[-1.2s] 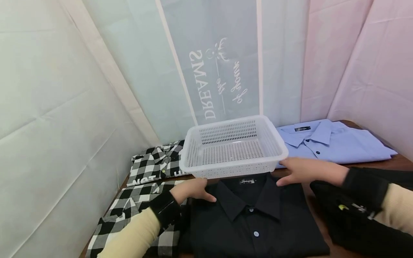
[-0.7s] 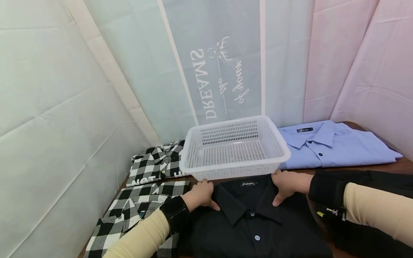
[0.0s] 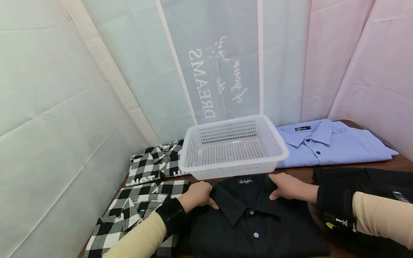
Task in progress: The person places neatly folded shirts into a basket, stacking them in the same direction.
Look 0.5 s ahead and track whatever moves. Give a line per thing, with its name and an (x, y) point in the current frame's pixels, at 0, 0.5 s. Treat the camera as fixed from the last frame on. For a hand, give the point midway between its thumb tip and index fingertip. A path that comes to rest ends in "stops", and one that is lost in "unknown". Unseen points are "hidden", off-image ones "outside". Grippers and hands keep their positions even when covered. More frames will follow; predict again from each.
right hand: (270, 191) (277, 186)

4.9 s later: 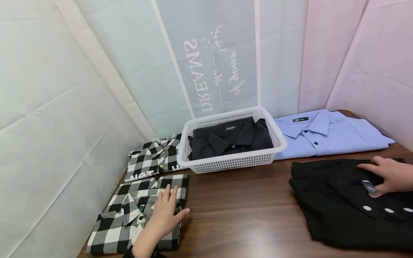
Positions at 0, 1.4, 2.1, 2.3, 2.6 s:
black shirt with white buttons: (361, 202) (246, 211) (245, 211) (244, 203) (238, 175)
left hand: (185, 199) (207, 193) (206, 196) (204, 192) (193, 173)
right hand: (371, 183) (271, 188) (272, 186) (272, 176) (274, 151)

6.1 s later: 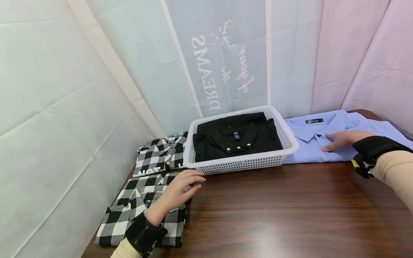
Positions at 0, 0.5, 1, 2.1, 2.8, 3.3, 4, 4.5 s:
light blue collared shirt: (336, 139) hidden hidden (267, 219) (268, 217) (268, 219) (269, 219) (258, 190)
left hand: (205, 185) (207, 188) (209, 188) (214, 188) (217, 195) (218, 202) (216, 199) (201, 177)

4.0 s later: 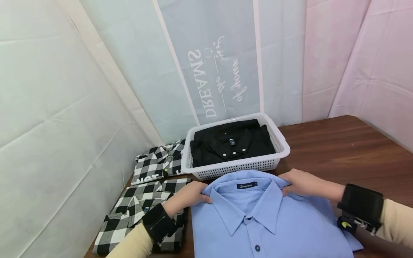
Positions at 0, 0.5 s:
light blue collared shirt: (263, 219) (251, 188)
left hand: (213, 202) (198, 179)
right hand: (284, 195) (288, 169)

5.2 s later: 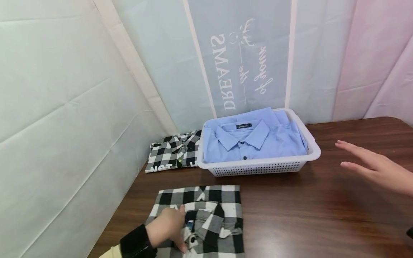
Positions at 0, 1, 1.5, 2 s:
black and white checked shirt: (197, 224) (274, 223) (273, 222) hidden
left hand: (185, 228) (259, 227) (230, 195) unknown
right hand: (344, 154) (307, 190) (307, 198) unknown

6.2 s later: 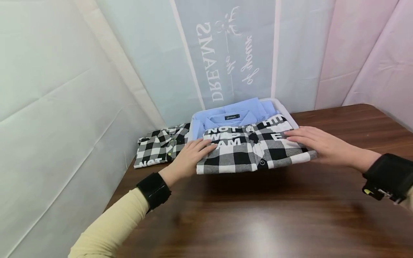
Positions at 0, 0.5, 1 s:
right hand: (297, 150) (288, 147) unknown

